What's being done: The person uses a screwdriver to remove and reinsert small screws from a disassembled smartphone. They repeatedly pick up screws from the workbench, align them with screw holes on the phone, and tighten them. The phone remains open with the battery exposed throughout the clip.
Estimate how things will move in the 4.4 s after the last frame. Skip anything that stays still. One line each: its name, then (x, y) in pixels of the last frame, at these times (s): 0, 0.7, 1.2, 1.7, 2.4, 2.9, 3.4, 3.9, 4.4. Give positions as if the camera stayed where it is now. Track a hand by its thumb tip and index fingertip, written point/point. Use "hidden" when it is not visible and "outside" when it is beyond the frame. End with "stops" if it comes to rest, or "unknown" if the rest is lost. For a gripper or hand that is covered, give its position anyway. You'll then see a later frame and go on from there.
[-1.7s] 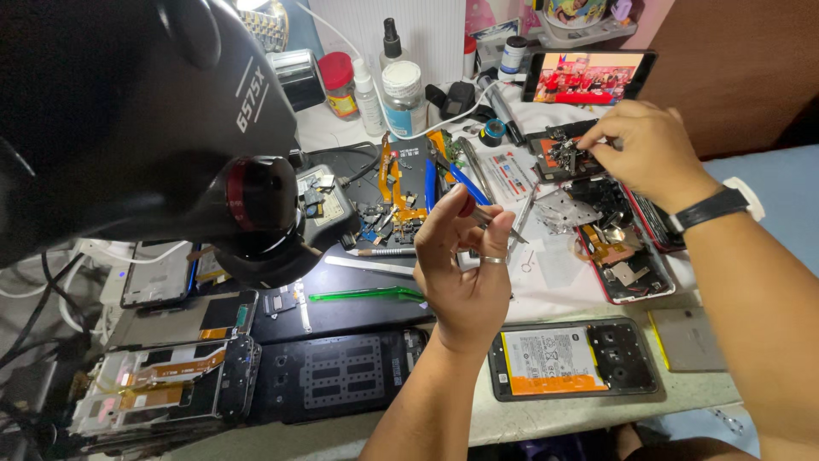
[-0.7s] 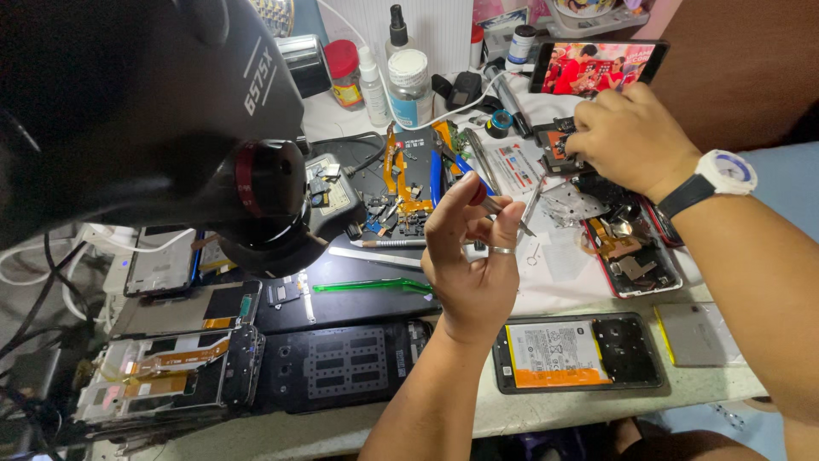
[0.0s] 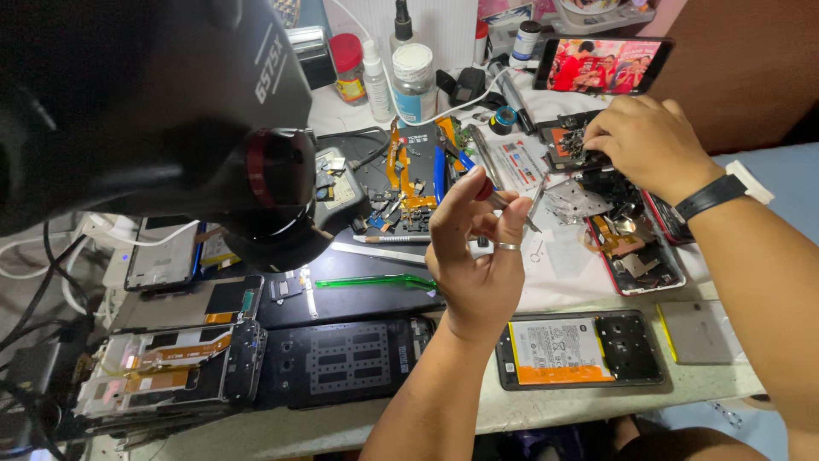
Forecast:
precision screwdriver with red cap: (507, 207) (498, 205) (524, 222) (470, 431) (434, 382) (437, 362) (452, 341) (473, 338) (478, 334)
left hand: (525, 204)/(476, 178) (514, 198)/(460, 176) (541, 221)/(495, 192) (496, 411)/(480, 438) (448, 370)/(411, 372) (436, 364)/(391, 351) (464, 338)/(409, 327) (479, 333)/(421, 323) (488, 332)/(433, 319)
right hand: (591, 144)/(595, 142) (572, 220)/(573, 219) (570, 315)/(573, 313) (621, 193)/(625, 195) (552, 301)/(559, 296) (489, 336)/(494, 329) (511, 337)/(510, 330) (535, 336)/(524, 320) (532, 337)/(526, 325)

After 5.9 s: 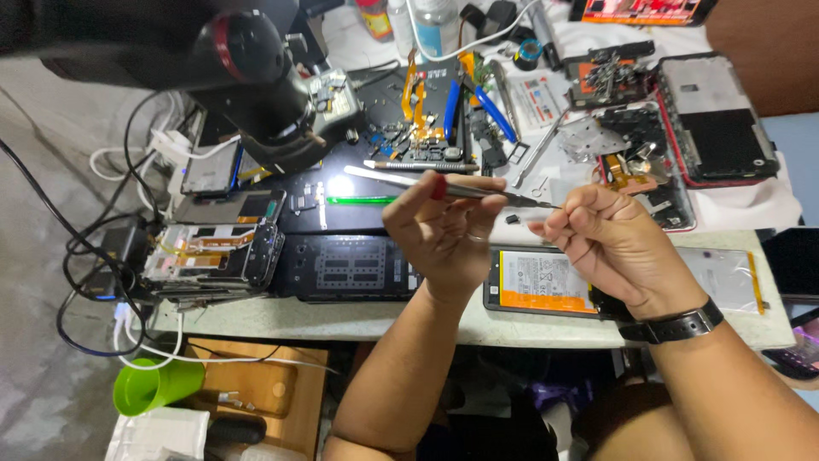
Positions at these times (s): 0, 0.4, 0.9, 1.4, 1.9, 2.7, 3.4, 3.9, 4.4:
precision screwdriver with red cap: (489, 195) (498, 204) (506, 198) (501, 188) (463, 189) (480, 226) (437, 261) (433, 256) (436, 263)
open smartphone with exposed orange-edged battery: (563, 283) (563, 283) (563, 283) (563, 283) (563, 283) (562, 285) (562, 287) (573, 294) (574, 309)
tiny screw: (559, 209) (564, 210) (559, 205) (561, 202) hidden hidden (468, 267) (465, 259) (459, 259)
left hand: (497, 204)/(432, 183) (508, 215)/(441, 193) (519, 208)/(464, 187) (513, 199)/(454, 170) (482, 197)/(436, 173) (487, 230)/(474, 202) (448, 263)/(413, 253) (444, 262)/(403, 249) (450, 271)/(411, 249)
right hand: (579, 213)/(573, 211) (575, 211)/(565, 208) (572, 205)/(564, 207) (572, 205)/(562, 202) (545, 234)/(541, 224) (507, 312)/(505, 266) (511, 328)/(506, 268) (516, 324)/(512, 273) (536, 336)/(526, 284)

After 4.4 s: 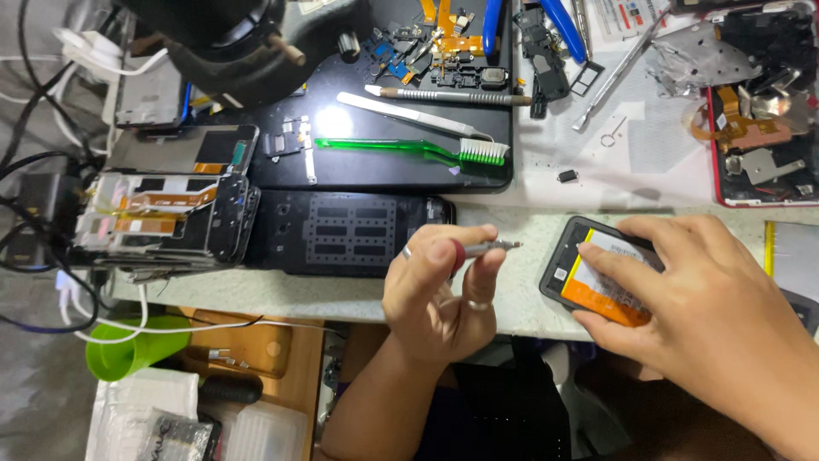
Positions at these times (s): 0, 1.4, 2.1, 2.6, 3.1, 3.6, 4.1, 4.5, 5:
precision screwdriver with red cap: (481, 248) (508, 235) (530, 227) (531, 227) (536, 228) (537, 228) (529, 242) (532, 239) (548, 245)
open smartphone with exposed orange-edged battery: (653, 284) (645, 284) (640, 277) (638, 276) (637, 278) (639, 276) (651, 280) (670, 301) (658, 293)
tiny screw: (520, 245) (548, 219) hidden hidden hidden hidden hidden hidden hidden
left hand: (497, 249)/(445, 236) (518, 248)/(477, 227) (536, 226)/(522, 215) (534, 226)/(523, 216) (538, 226)/(531, 212) (539, 227)/(532, 217) (532, 234)/(508, 236) (534, 239)/(508, 231) (554, 253)/(524, 234)
right hand: (598, 321)/(596, 253) (582, 323)/(573, 256) (569, 319)/(558, 257) (574, 321)/(555, 257) (571, 321)/(555, 257) (573, 319)/(556, 257) (579, 319)/(566, 256) (597, 332)/(595, 263) (604, 329)/(599, 261)

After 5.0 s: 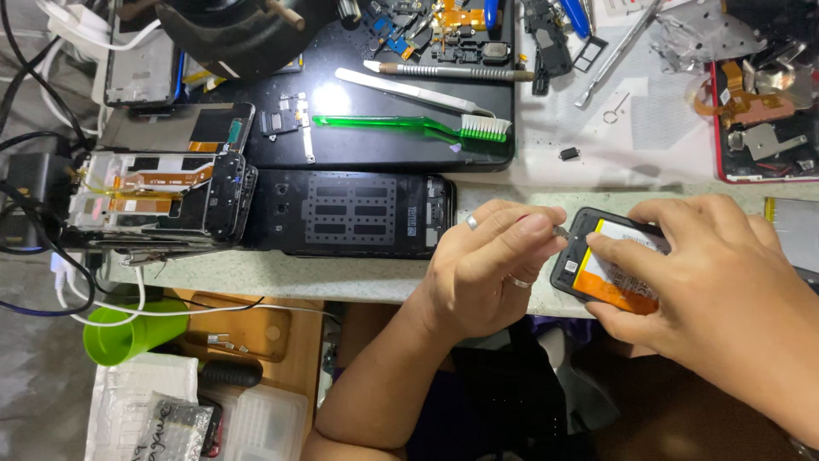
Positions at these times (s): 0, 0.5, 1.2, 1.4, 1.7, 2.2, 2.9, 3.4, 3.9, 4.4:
precision screwdriver with red cap: (555, 230) (543, 221) (563, 221) (564, 217) (563, 206) (549, 226) (546, 224) (550, 222) (549, 227) (552, 233)
open smartphone with exposed orange-edged battery: (659, 275) (656, 238) (655, 244) (647, 258) (652, 251) (631, 253) (629, 234) (645, 245) stops
left hand: (560, 239)/(533, 220) (548, 224)/(521, 209) (562, 223)/(557, 201) (563, 215)/(565, 190) (560, 209)/(568, 181) (556, 223)/(556, 203) (560, 226)/(561, 215) (554, 229)/(557, 211) (553, 225)/(565, 198) (557, 228)/(561, 205)
right hand: (606, 312)/(601, 246) (588, 271)/(584, 214) (583, 277)/(584, 215) (616, 290)/(615, 206) (673, 330)/(683, 228) (683, 311)/(651, 232) (656, 290)/(646, 219) (546, 244)/(531, 232) (552, 244)/(544, 230) (549, 239)/(549, 232)

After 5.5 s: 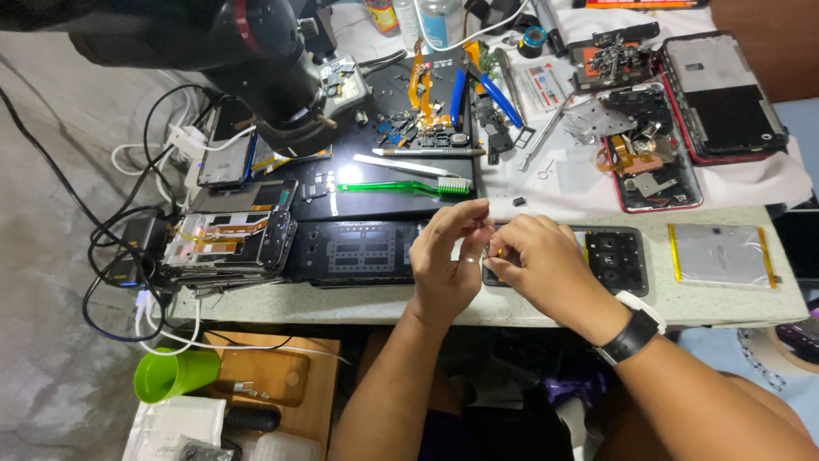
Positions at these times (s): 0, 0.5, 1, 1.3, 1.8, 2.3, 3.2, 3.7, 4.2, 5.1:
precision screwdriver with red cap: (485, 228) (495, 229) (490, 231) (488, 232) (483, 234) (501, 245) (451, 122) (488, 138) (493, 143) (478, 141)
left hand: (490, 224)/(481, 199) (498, 232)/(492, 203) (497, 234)/(491, 209) (503, 237)/(506, 216) (492, 238)/(486, 215) (498, 244)/(500, 223) (457, 109)/(388, 97) (500, 139)/(439, 105) (505, 144)/(444, 111) (472, 144)/(412, 120)
right hand: (490, 266)/(503, 257) (489, 265)/(499, 248) (492, 266)/(503, 250) (493, 268)/(494, 239) (490, 268)/(504, 259) (499, 266)/(499, 247) (485, 269)/(495, 264) (550, 177)/(553, 160) (550, 181)/(554, 167) (575, 167)/(560, 168)

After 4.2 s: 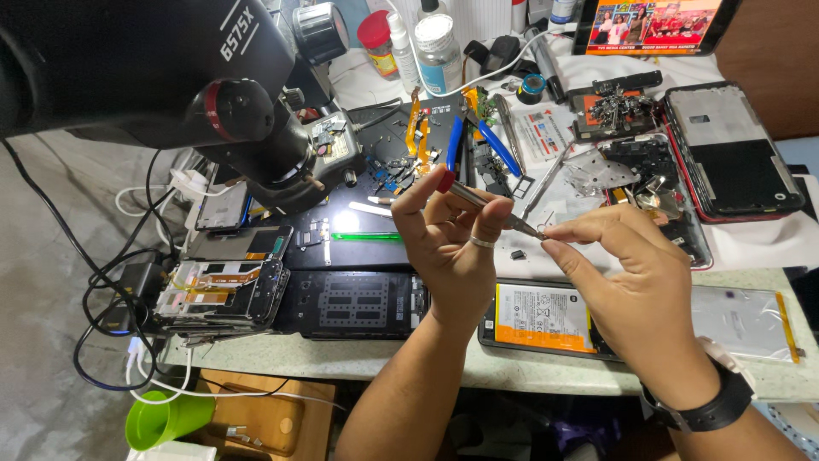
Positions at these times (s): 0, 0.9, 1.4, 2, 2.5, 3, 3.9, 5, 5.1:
precision screwdriver with red cap: (491, 206) (474, 210) (474, 217) (483, 230) (499, 219) (492, 212) (492, 211) (497, 210) (502, 213)
tiny screw: (545, 238) (563, 230) (565, 237) (566, 235) (574, 219) (564, 222) (566, 222) (562, 221) (560, 223)
left hand: (503, 208)/(440, 173) (468, 212)/(405, 186) (468, 219)/(403, 195) (490, 238)/(419, 222) (517, 230)/(442, 214) (512, 225)/(437, 202) (510, 221)/(436, 197) (519, 221)/(448, 195) (521, 222)/(451, 200)
right hand: (552, 247)/(556, 232) (579, 228)/(563, 228) (579, 235)/(572, 237) (576, 235)/(572, 239) (582, 226)/(572, 228) (566, 229)/(572, 228) stops

